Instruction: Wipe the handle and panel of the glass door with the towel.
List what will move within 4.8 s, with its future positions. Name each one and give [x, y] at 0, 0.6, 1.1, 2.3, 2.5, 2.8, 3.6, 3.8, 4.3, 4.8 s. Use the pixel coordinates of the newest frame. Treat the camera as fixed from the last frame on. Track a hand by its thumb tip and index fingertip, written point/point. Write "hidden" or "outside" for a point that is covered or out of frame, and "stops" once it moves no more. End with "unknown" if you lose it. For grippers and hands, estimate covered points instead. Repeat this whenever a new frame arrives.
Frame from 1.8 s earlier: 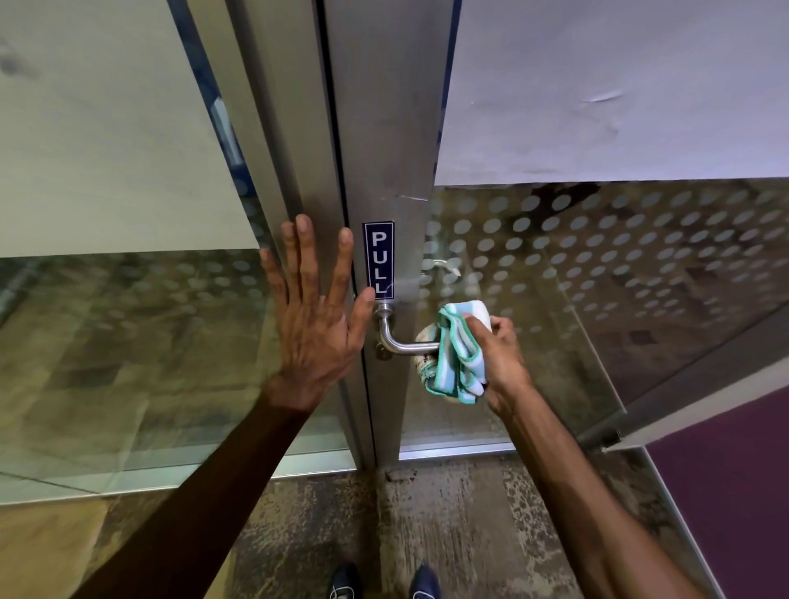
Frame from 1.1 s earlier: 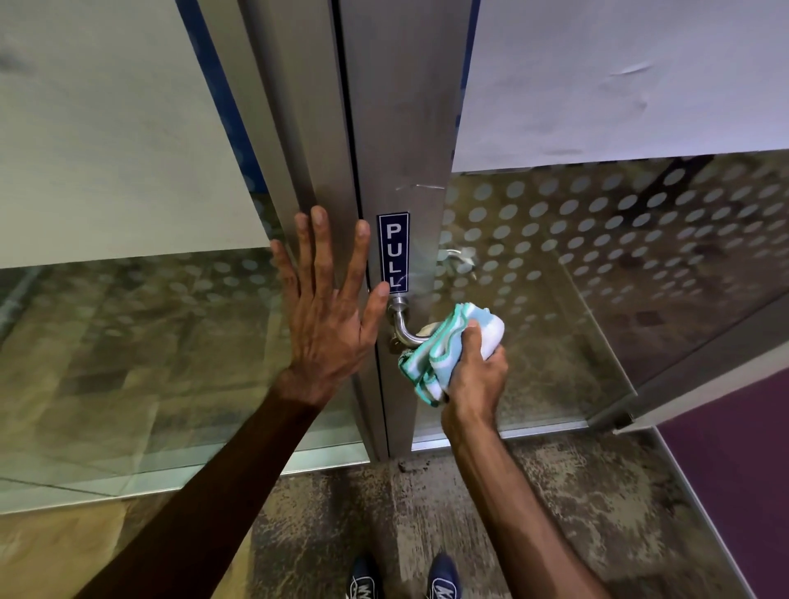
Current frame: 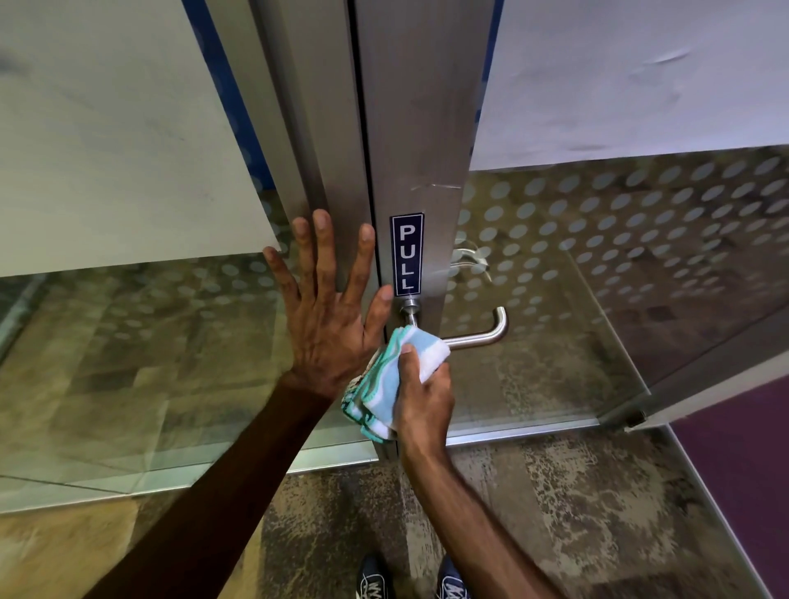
green and white striped towel: [390, 380] [449, 439] [422, 346] [496, 328] [509, 323] [519, 320] [547, 350] [517, 348] [499, 365] [471, 368]
left hand: [383, 280]/[359, 224] [371, 276]/[337, 221] [361, 277]/[327, 221] [387, 280]/[351, 226] [393, 282]/[361, 228] [393, 283]/[362, 227] [405, 276]/[377, 220] [401, 273]/[372, 217] [397, 276]/[370, 218] [388, 280]/[362, 224]
right hand: [410, 346]/[416, 351] [432, 432]/[449, 402] [455, 357]/[403, 332] [503, 352]/[482, 337] [509, 348]/[489, 331] [525, 337]/[502, 327] [534, 366]/[542, 318] [506, 363]/[512, 321] [478, 365]/[504, 338] [453, 373]/[481, 344]

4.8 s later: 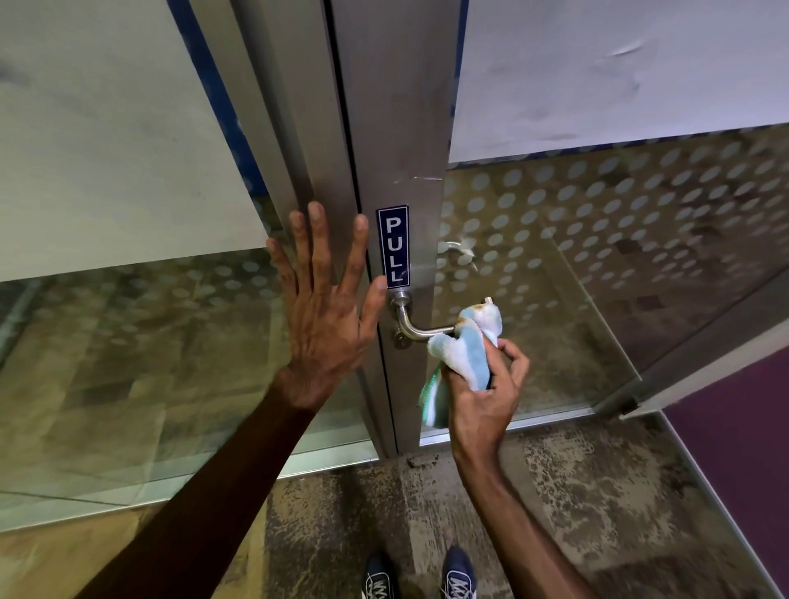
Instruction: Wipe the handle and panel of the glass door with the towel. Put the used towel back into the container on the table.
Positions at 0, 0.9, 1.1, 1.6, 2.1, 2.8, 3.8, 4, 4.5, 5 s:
green and white striped towel: [462, 354] [400, 378] [377, 388] [416, 386] [410, 386] [371, 442] outside outside hidden hidden
left hand: [378, 271]/[350, 217] [375, 267]/[348, 210] [374, 262]/[343, 206] [351, 262]/[315, 201] [328, 335]/[298, 260] [351, 499]/[337, 470] outside unknown
right hand: [445, 361]/[471, 331] [388, 391]/[404, 346] [372, 396]/[380, 351] [407, 398]/[427, 347] [445, 363]/[409, 337] [375, 435]/[360, 399] outside outside unknown

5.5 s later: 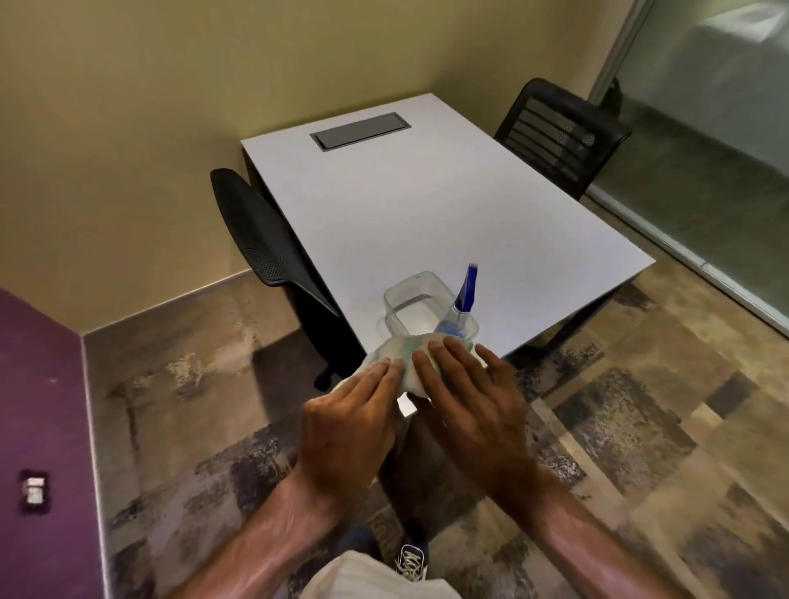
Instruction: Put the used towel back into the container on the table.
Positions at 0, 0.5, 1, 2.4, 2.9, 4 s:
green and white striped towel: [409, 361] [393, 303] [369, 243] [432, 289] [427, 295] [423, 302]
left hand: [390, 389]/[397, 364] [371, 313]/[384, 293] [358, 253]/[356, 228] [416, 271]/[437, 271] [404, 276]/[433, 276] [386, 290]/[426, 292]
right hand: [412, 395]/[425, 356] [411, 327]/[411, 292] [383, 252]/[385, 246] [397, 303]/[404, 297] [398, 335]/[409, 306] [395, 298]/[408, 299]

